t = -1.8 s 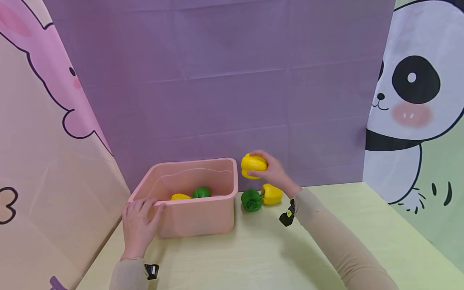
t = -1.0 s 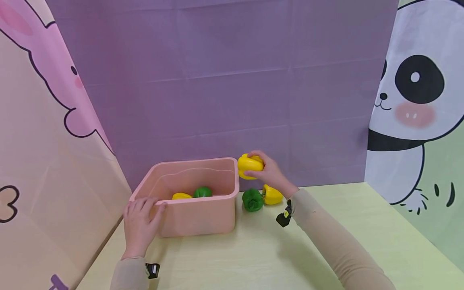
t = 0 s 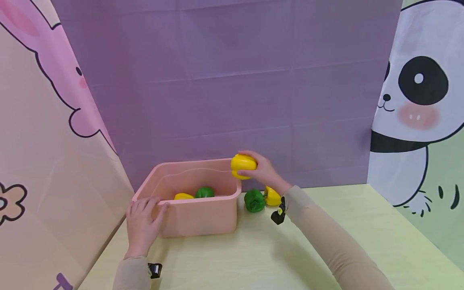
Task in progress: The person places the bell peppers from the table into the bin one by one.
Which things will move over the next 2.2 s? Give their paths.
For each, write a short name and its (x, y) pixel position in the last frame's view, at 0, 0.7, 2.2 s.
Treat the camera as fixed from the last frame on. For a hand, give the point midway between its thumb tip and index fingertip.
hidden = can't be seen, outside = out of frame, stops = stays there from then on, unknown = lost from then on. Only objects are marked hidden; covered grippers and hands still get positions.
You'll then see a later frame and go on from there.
yellow bell pepper: (244, 167) (235, 169) (219, 171)
right hand: (232, 162) (224, 164) (208, 166)

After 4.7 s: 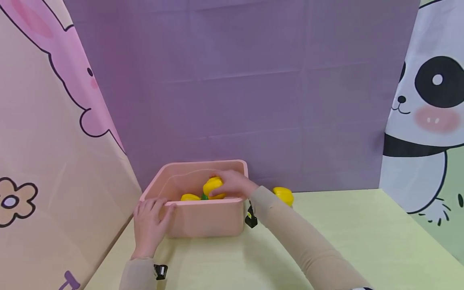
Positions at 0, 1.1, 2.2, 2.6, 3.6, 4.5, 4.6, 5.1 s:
right hand: (203, 185) (208, 192) (213, 195) (212, 196) (217, 198) (203, 187) (203, 183) (204, 173)

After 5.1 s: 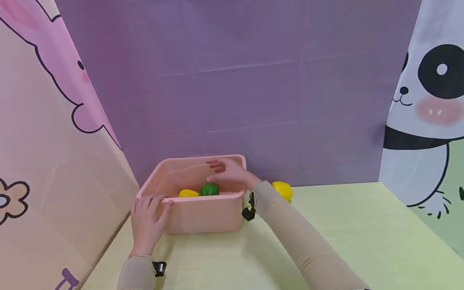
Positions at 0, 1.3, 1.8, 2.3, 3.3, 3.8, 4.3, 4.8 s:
yellow bell pepper: (283, 191) (283, 191) (283, 191) (281, 192) (283, 196) (287, 199) stops
right hand: (201, 169) (263, 171) (270, 180) (267, 183) (268, 190) (272, 193) stops

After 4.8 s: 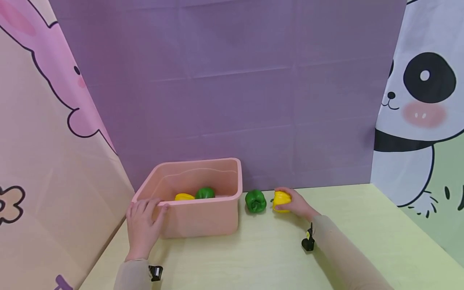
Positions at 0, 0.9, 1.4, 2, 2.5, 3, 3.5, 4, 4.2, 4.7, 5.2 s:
yellow bell pepper: (282, 201) (282, 202) (284, 200) (284, 196) (284, 193) (284, 190) (283, 186) (282, 183) stops
right hand: (268, 196) (268, 196) (270, 195) (270, 191) (270, 188) (269, 185) (269, 181) (269, 178) stops

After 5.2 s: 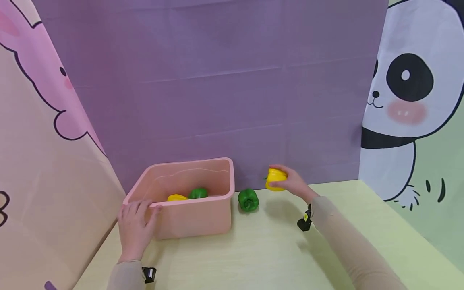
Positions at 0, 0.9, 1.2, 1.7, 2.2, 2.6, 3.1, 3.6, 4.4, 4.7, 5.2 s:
yellow bell pepper: (276, 180) (274, 182) (274, 179) (272, 175) (267, 172) (265, 168) (258, 164) (252, 163) (242, 164) (240, 165) (234, 167)
right hand: (263, 174) (260, 177) (260, 174) (258, 170) (253, 167) (251, 163) (245, 159) (238, 158) (228, 160) (225, 161) (220, 163)

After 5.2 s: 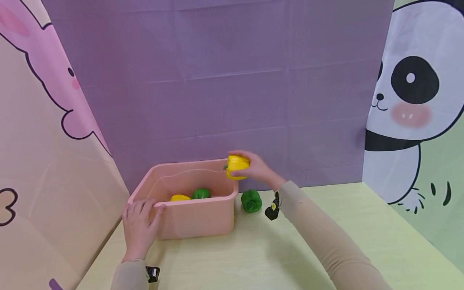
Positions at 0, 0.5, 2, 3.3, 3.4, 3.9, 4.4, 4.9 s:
yellow bell pepper: (238, 168) (234, 169) (223, 174) (213, 181) (213, 181) (211, 182) (210, 187) (209, 190)
right hand: (224, 163) (219, 165) (209, 170) (200, 175) (199, 176) (198, 177) (197, 183) (197, 186)

